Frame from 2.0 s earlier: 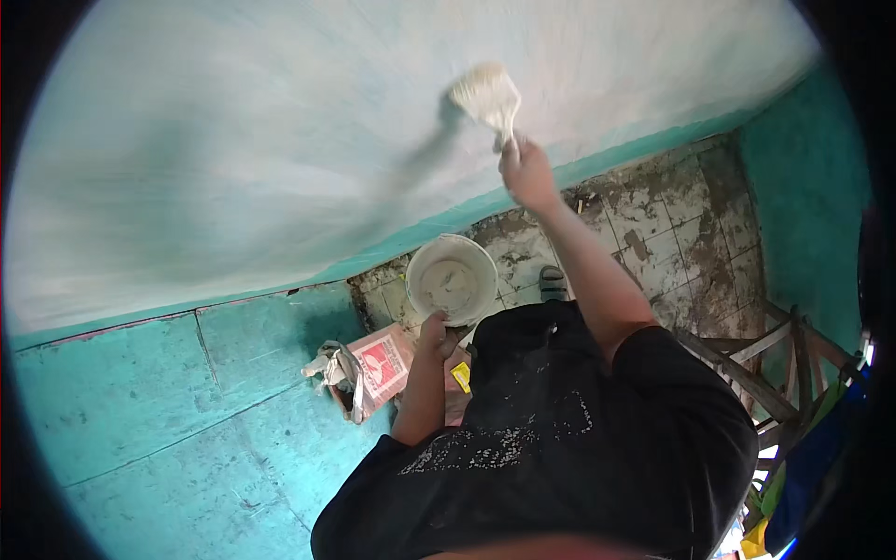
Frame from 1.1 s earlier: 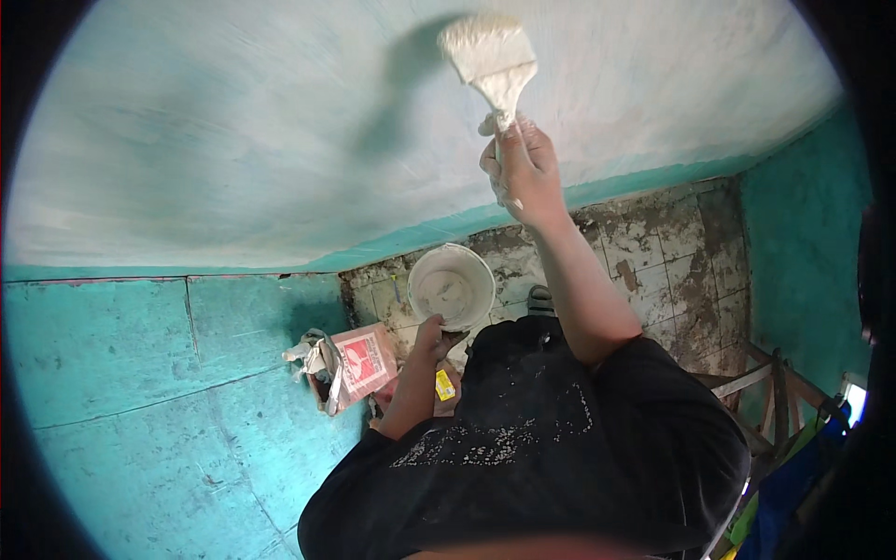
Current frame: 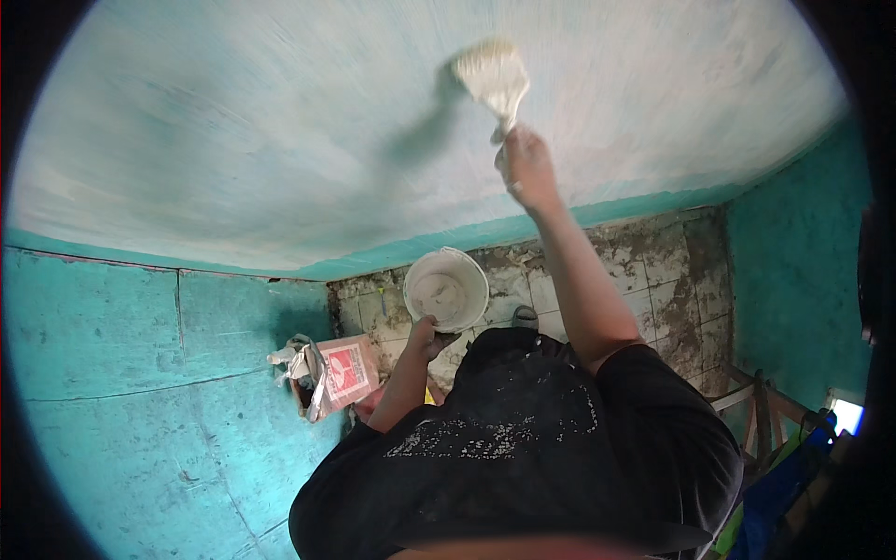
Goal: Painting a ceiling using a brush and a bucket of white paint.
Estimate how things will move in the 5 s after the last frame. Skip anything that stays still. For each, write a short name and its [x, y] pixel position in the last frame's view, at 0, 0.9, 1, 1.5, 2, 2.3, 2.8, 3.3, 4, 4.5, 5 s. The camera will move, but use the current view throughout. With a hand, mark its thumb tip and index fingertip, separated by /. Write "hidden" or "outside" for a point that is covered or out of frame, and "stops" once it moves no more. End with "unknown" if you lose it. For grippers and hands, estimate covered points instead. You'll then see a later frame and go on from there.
wide paint-covered brush: [498, 84] [517, 71] [518, 71] [503, 205] [534, 90] [521, 85] [497, 173] [464, 84] [536, 140] [537, 100] [587, 128]
bucket of white paint: [445, 291] [440, 292] [436, 297] [439, 286] [435, 281] [435, 290] [425, 285] [402, 266] [373, 274] [427, 262] [466, 263]
left hand: [437, 318]/[446, 312] [431, 319]/[438, 313] [426, 323]/[433, 318] [430, 312]/[438, 308] [424, 311]/[431, 303] [424, 318]/[431, 312] [412, 311]/[422, 305] [382, 288]/[395, 284] [348, 291]/[360, 290] [395, 278]/[405, 277] [447, 289]/[459, 286]
right hand: [508, 130]/[495, 145] [527, 119]/[507, 137] [523, 125]/[502, 145] [503, 221]/[502, 231] [542, 124]/[523, 146] [523, 130]/[515, 145] [496, 193]/[491, 207] [474, 120]/[458, 151] [536, 161]/[548, 171] [533, 129]/[545, 148] [598, 151]/[607, 160]

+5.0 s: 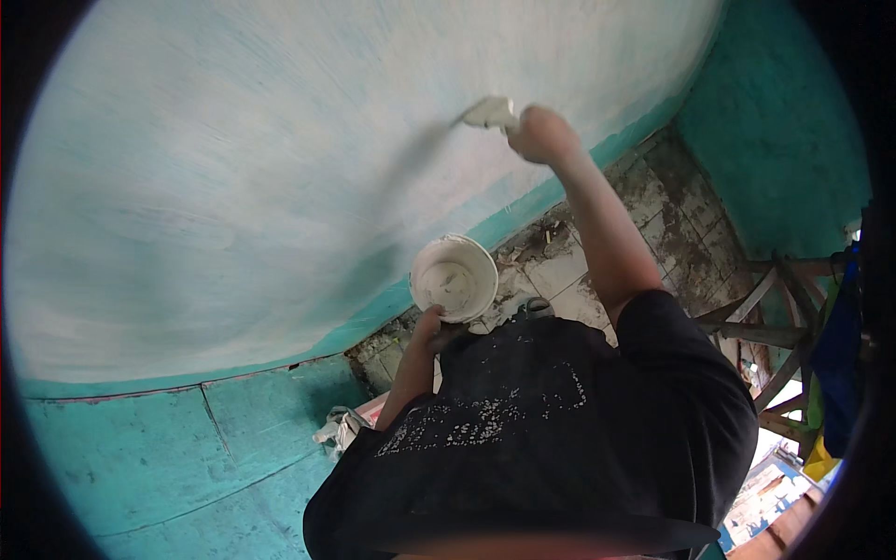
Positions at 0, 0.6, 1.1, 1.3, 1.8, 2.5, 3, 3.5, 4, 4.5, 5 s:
wide paint-covered brush: [496, 113] [542, 242] [553, 234] [555, 240] [536, 253] [493, 232] [461, 186] [442, 171] [438, 189] [440, 188] [410, 186]
bucket of white paint: [454, 279] [485, 259] [524, 234] [536, 242] [524, 252] [453, 287] [447, 303] [441, 311] [434, 327] [416, 329] [383, 311]
left hand: [446, 307]/[456, 301] [475, 292]/[481, 284] [510, 263]/[505, 252] [521, 269]/[516, 256] [511, 282]/[503, 270] [450, 312]/[452, 304] [446, 330]/[448, 325] [441, 337]/[444, 332] [434, 352]/[437, 348] [415, 355]/[418, 348] [373, 335]/[380, 331]
right hand: [512, 129]/[526, 132] [576, 256]/[577, 262] [575, 254]/[577, 251] [575, 260]/[578, 258] [555, 269]/[560, 267] [518, 237]/[510, 246] [470, 210]/[473, 210] [457, 195]/[457, 210] [449, 206]/[452, 215] [452, 194]/[452, 204] [424, 186]/[420, 193]

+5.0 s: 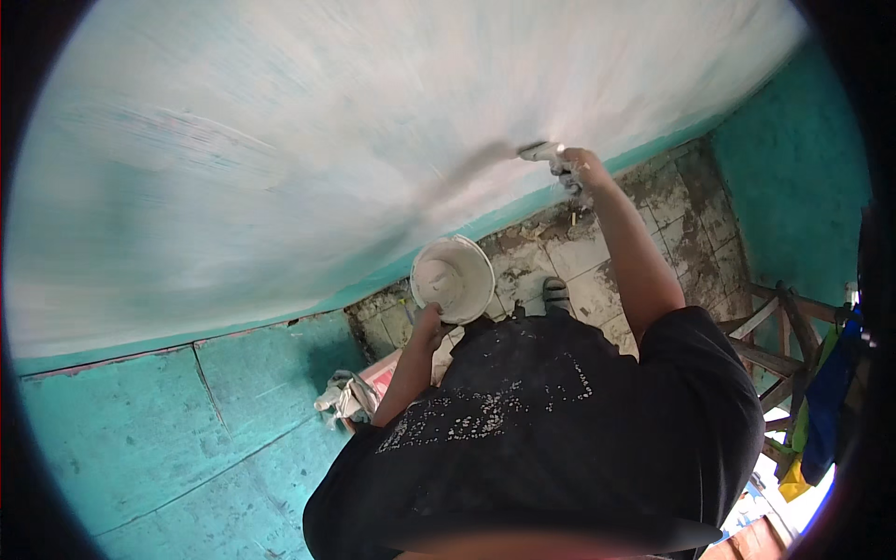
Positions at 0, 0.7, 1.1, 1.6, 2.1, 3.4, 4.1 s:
wide paint-covered brush: [545, 151] [553, 113] [584, 143] [595, 115] [574, 183] [626, 112] [673, 220]
bucket of white paint: [452, 280] [443, 284] [461, 284] [471, 286] [478, 279] [471, 288] [566, 254]
left hand: [442, 308]/[444, 301] [430, 312]/[435, 308] [450, 311]/[455, 306] [461, 316]/[465, 308] [467, 307]/[469, 299] [461, 317]/[464, 307] [551, 278]/[554, 271]
right hand: [564, 156]/[554, 161] [601, 143]/[578, 144] [590, 182]/[581, 188] [614, 143]/[593, 148] [581, 198]/[568, 201] [642, 159]/[621, 162] [679, 252]/[670, 252]

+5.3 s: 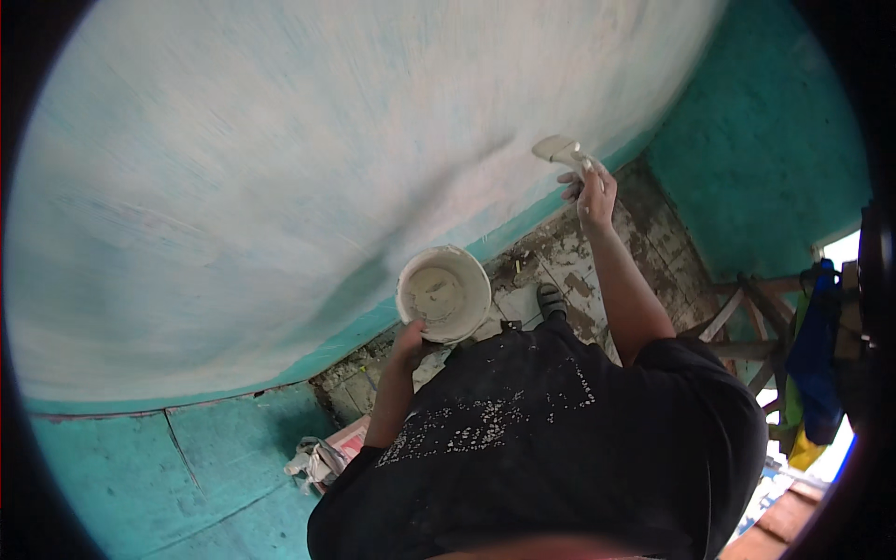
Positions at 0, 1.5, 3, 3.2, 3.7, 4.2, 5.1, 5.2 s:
wide paint-covered brush: [564, 153] [557, 109] [571, 73] [618, 35] [597, 173] [613, 112] [550, 79] [552, 54]
bucket of white paint: [444, 294] [492, 258] [502, 246] [506, 261] [525, 257] [535, 246] [440, 291] [436, 297]
left hand: [425, 324]/[435, 319] [490, 292]/[490, 282] [498, 277]/[502, 274] [502, 293]/[504, 290] [525, 287]/[525, 285] [538, 276]/[536, 273] [419, 319]/[426, 318] [415, 324]/[422, 323]
right hand: [587, 161]/[574, 165] [571, 119]/[556, 111] [591, 82]/[584, 80] [634, 59]/[637, 57] [628, 154]/[611, 160] [643, 118]/[630, 117] [579, 78]/[577, 80] [592, 71]/[585, 68]

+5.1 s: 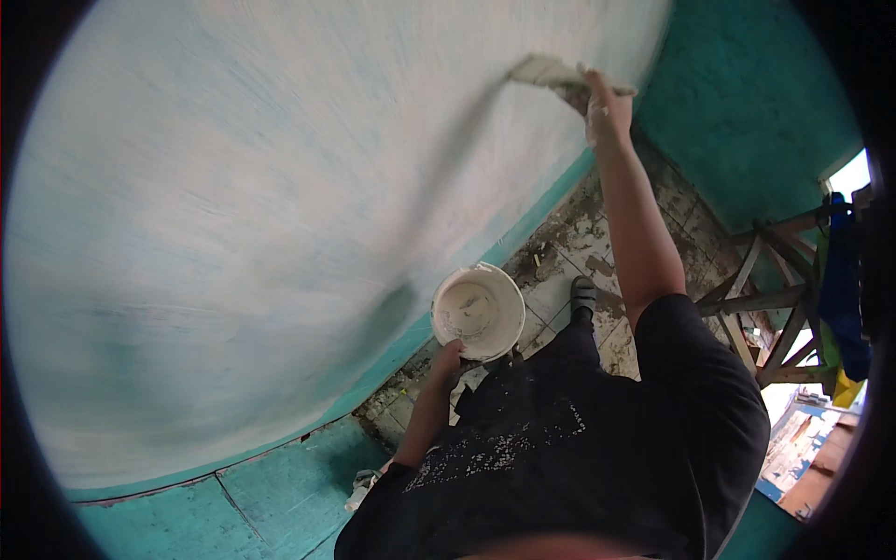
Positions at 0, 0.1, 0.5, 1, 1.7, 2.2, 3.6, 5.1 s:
wide paint-covered brush: [554, 74] [553, 48] [562, 185] [614, 64] [681, 137] [687, 168] [628, 57] [651, 46]
bucket of white paint: [477, 312] [475, 318] [515, 282] [582, 227] [622, 192] [636, 170] [620, 141] [622, 194]
left hand: [461, 345]/[468, 341] [458, 350]/[465, 347] [499, 311]/[505, 308] [577, 256]/[574, 255] [622, 214]/[615, 215] [633, 185]/[624, 188] [617, 154]/[620, 163] [621, 214]/[618, 218]
right hand: [585, 68]/[582, 70] [600, 60]/[590, 57] [576, 178]/[571, 182] [640, 75]/[627, 70] [702, 133]/[691, 137] [698, 171]/[691, 174] [631, 61]/[625, 70] [662, 44]/[655, 52]

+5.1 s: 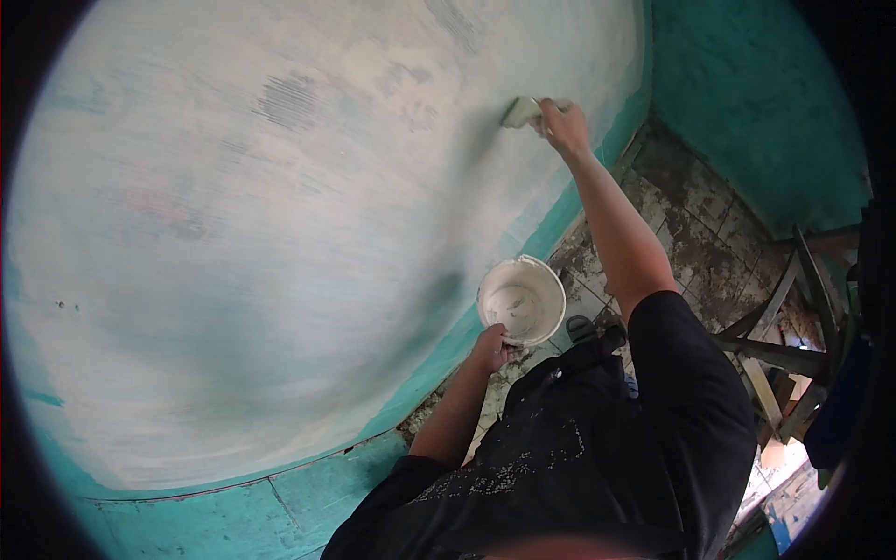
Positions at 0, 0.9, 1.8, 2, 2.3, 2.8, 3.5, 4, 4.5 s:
wide paint-covered brush: [528, 111] [597, 293] [579, 280] [537, 298] [451, 380] [386, 466] [368, 506] [356, 491] [374, 501]
bucket of white paint: [521, 301] [538, 274] [554, 276] [529, 304] [455, 369] [395, 445] [371, 500] [367, 483] [376, 495]
left hand: [507, 331]/[517, 326] [516, 308]/[529, 300] [525, 316]/[502, 286] [504, 342]/[482, 315] [446, 403]/[431, 386] [394, 468]/[389, 458] [379, 516]/[375, 510] [374, 500]/[370, 492] [378, 511]/[374, 496]
right hand: [543, 101]/[541, 114] [636, 290]/[624, 286] [599, 285]/[597, 281] [556, 304]/[556, 304] [459, 381]/[458, 373] [392, 471]/[392, 462] [375, 508]/[375, 502] [365, 499]/[362, 490] [387, 514]/[383, 503]

